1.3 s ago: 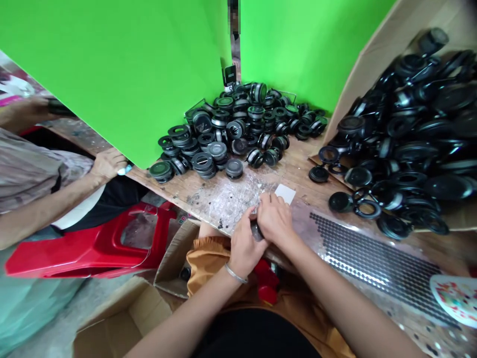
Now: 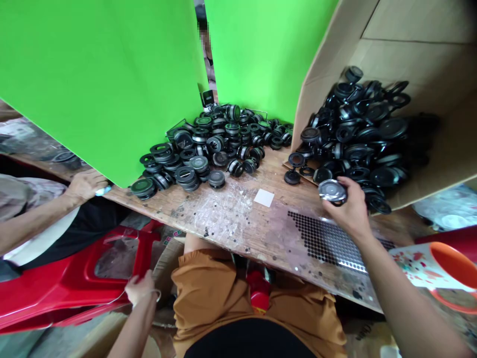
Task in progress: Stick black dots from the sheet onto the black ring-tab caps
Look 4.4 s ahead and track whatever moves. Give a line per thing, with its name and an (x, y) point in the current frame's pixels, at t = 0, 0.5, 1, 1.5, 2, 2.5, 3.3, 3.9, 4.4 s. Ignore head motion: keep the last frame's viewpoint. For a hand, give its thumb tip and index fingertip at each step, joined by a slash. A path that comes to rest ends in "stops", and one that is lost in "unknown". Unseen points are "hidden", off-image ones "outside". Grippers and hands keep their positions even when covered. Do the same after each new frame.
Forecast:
black ring-tab cap: (333, 192) (283, 255) (259, 235) (260, 242) (259, 242) (254, 242) (259, 237) (258, 240) (259, 241)
left hand: (147, 254)/(139, 264) (263, 242)/(266, 218) (248, 222)/(248, 214) (247, 223)/(248, 230) (251, 225)/(251, 236) (246, 223)/(247, 234) (246, 221)/(246, 231) (253, 224)/(252, 233) (251, 225)/(249, 235)
right hand: (324, 199)/(337, 180) (288, 225)/(272, 228) (294, 216)/(290, 218) (292, 215)/(289, 216) (266, 245)/(265, 250) (262, 256)/(253, 250) (295, 215)/(291, 219) (277, 233)/(276, 236) (272, 237)/(267, 238)

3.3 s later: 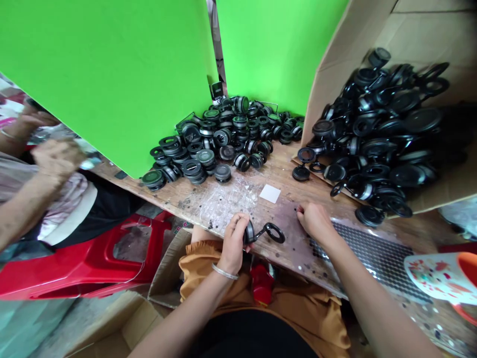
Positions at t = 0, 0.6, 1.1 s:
right hand: (301, 213)/(297, 216) (280, 230)/(279, 233) (275, 234)/(270, 234)

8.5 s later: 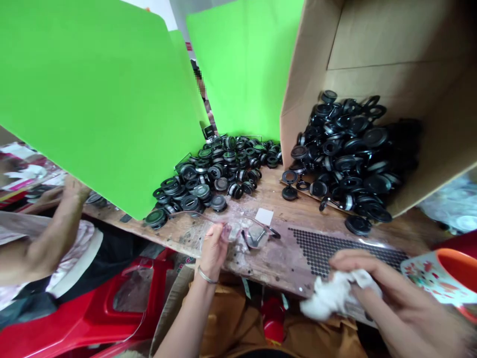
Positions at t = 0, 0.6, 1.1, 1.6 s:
thin-framed eyeglasses: (227, 230) (289, 241) (293, 244) (298, 246)
crumpled white tissue: hidden (266, 242) (291, 269) (307, 253)
left hand: (222, 222)/(221, 223) (264, 239)/(269, 236) (271, 237)/(275, 240) (270, 235)/(273, 235)

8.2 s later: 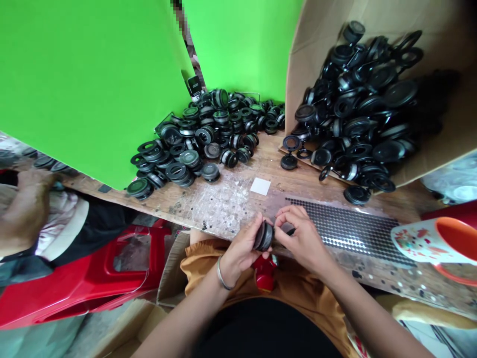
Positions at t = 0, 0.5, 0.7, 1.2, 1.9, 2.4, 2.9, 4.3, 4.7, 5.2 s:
black ring-tab cap: (271, 234) (265, 234) (265, 225) (258, 221) (261, 222) (264, 225) (268, 227) (266, 228) (275, 248) (279, 266)
left hand: (263, 213)/(272, 225) (260, 212)/(267, 222) (254, 210)/(261, 217) (242, 201)/(253, 212) (245, 205)/(258, 215) (248, 209)/(262, 218) (247, 211)/(262, 220) (249, 209)/(259, 219) (262, 214)/(279, 233) (272, 226)/(284, 244)
right hand: (277, 226)/(278, 231) (277, 240)/(264, 230) (291, 206)/(286, 206) (290, 198)/(286, 201) (276, 220)/(275, 222) (280, 227)/(275, 225) (282, 230)/(277, 227) (282, 235)/(275, 232) (303, 212)/(302, 247) (290, 234)/(281, 251)

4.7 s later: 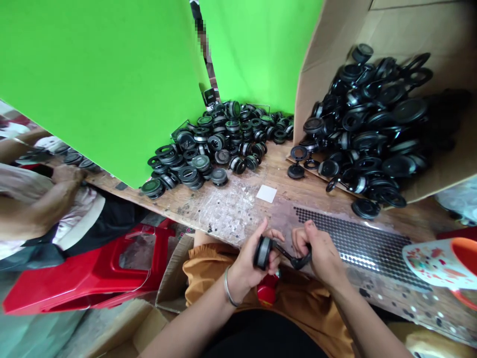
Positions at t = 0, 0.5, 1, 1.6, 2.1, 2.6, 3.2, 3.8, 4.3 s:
black ring-tab cap: (279, 254) (282, 272) (254, 278) (175, 287) hidden hidden hidden hidden hidden
black ring-tab cap: (297, 164) (297, 164) (297, 164) (297, 164) (296, 164) (276, 182) (265, 231) (264, 238) (269, 246)
left hand: (267, 220)/(284, 239) (277, 232)/(288, 252) (260, 240)/(269, 262) (179, 264)/(180, 276) unknown
right hand: (308, 220)/(306, 256) (294, 240)/(285, 257) (259, 253)/(250, 239) (284, 222)/(281, 224) (299, 164)/(294, 155) (283, 181)/(289, 179) (301, 212)/(298, 216) (299, 214)/(298, 217) (273, 236)/(272, 241)

